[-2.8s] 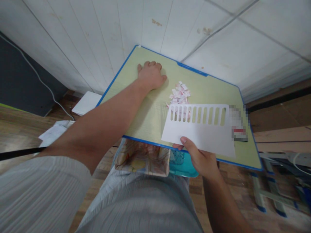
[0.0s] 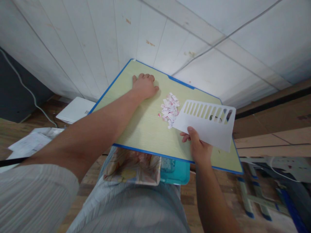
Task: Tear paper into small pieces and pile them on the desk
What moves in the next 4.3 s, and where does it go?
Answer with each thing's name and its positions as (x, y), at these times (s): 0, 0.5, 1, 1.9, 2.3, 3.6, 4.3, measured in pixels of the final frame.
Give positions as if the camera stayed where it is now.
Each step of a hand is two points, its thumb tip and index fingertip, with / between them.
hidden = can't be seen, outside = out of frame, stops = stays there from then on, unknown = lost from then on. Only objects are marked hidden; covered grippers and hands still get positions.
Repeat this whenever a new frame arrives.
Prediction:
white slotted plastic panel: (206, 124) (199, 125) (201, 127) (206, 135) (209, 137) (206, 138) (214, 132)
small torn paper scrap: (170, 127) (168, 130) (169, 135) (172, 143) (176, 148) (176, 157) hidden
left hand: (157, 86)/(153, 80) (157, 86)/(153, 81) (156, 86)/(153, 81) (145, 97)/(145, 92) (145, 97)/(144, 92) (145, 101)/(146, 97) (143, 99)/(144, 97)
right hand: (188, 127)/(184, 139) (184, 129)/(183, 141) (186, 133)/(185, 143) (190, 140)/(190, 153) (194, 143)/(193, 154) (193, 145)/(194, 150) (198, 132)/(196, 138)

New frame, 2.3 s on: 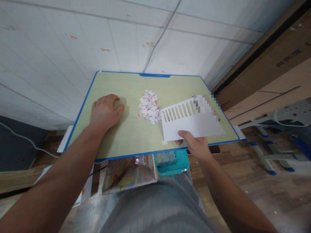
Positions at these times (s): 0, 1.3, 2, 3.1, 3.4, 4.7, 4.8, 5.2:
white slotted plastic panel: (190, 120) (188, 123) (195, 114) (184, 111) (177, 112) (184, 119) (186, 120) (186, 121)
small torn paper scrap: (165, 142) (167, 151) hidden hidden hidden hidden hidden hidden
small torn paper scrap: hidden hidden hidden (153, 127) hidden (157, 138) (160, 141) (161, 143)
right hand: (178, 131)/(181, 143) (177, 134)/(181, 138) (180, 119)/(182, 125) (168, 118)/(169, 130) (164, 120)/(168, 135) (169, 128)/(173, 139) (172, 129)/(176, 139) (173, 131)/(179, 141)

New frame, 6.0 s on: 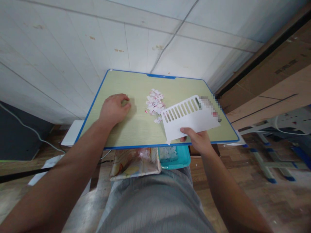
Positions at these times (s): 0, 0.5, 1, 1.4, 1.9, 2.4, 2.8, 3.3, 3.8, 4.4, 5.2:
white slotted plastic panel: (190, 119) (188, 119) (189, 119) (191, 117) (184, 108) (187, 109) (186, 111) (189, 115) (189, 114) (188, 115) (187, 119)
small torn paper scrap: (157, 121) (157, 121) (157, 121) (157, 121) (157, 121) (157, 121) (159, 125) (158, 127) (156, 131) (156, 129) (165, 144)
right hand: (179, 129)/(183, 133) (180, 130)/(183, 132) (180, 130)/(183, 132) (179, 126)/(183, 132) (171, 116)/(173, 125) (174, 118)/(175, 126) (173, 118)/(175, 129) (174, 120)/(175, 133) (174, 121)/(175, 132) (174, 121)/(175, 136) (178, 129)/(182, 131)

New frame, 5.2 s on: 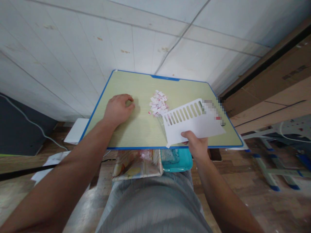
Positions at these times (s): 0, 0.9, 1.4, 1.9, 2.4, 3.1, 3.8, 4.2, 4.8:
white slotted plastic panel: (191, 122) (204, 119) (194, 118) (193, 119) (188, 120) (188, 121) (188, 123) (186, 124) (193, 120)
small torn paper scrap: hidden (168, 124) (165, 129) (164, 132) (161, 135) (162, 142) (165, 145) (168, 148) hidden
right hand: (182, 132)/(186, 134) (189, 122)/(190, 129) (181, 122)/(182, 135) (179, 124)/(181, 137) (176, 127)/(179, 140) (176, 131)/(179, 137) (179, 131)/(183, 136) (180, 133)/(184, 130) (183, 128)/(186, 131)

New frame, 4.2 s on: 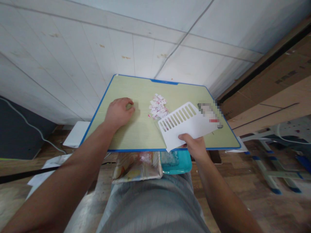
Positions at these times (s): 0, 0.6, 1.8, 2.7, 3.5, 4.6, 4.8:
white slotted plastic panel: (185, 126) (191, 123) (190, 118) (192, 116) (195, 114) (191, 81) (189, 101)
left hand: (133, 108)/(134, 105) (133, 108)/(134, 105) (133, 112)/(133, 107) (130, 97)/(130, 97) (130, 95)/(129, 95) (136, 92)/(135, 91) (136, 91)/(135, 91)
right hand: (179, 135)/(183, 133) (182, 131)/(185, 134) (179, 121)/(181, 126) (183, 119)/(184, 124) (183, 117)/(184, 124) (176, 91)/(180, 98) (177, 108)/(178, 116)

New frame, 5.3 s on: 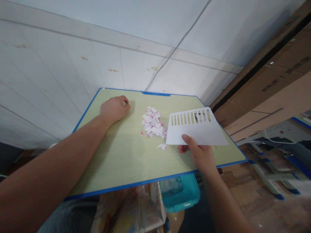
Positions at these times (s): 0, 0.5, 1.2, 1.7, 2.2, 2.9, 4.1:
white slotted plastic panel: (194, 128) (192, 129) (192, 127) (191, 128) (196, 128) (174, 123) (184, 131)
right hand: (182, 133)/(182, 144) (180, 135)/(180, 148) (179, 135)/(178, 146) (177, 136)/(178, 147) (182, 134)/(183, 147) (161, 133)/(163, 148) (171, 142)/(173, 149)

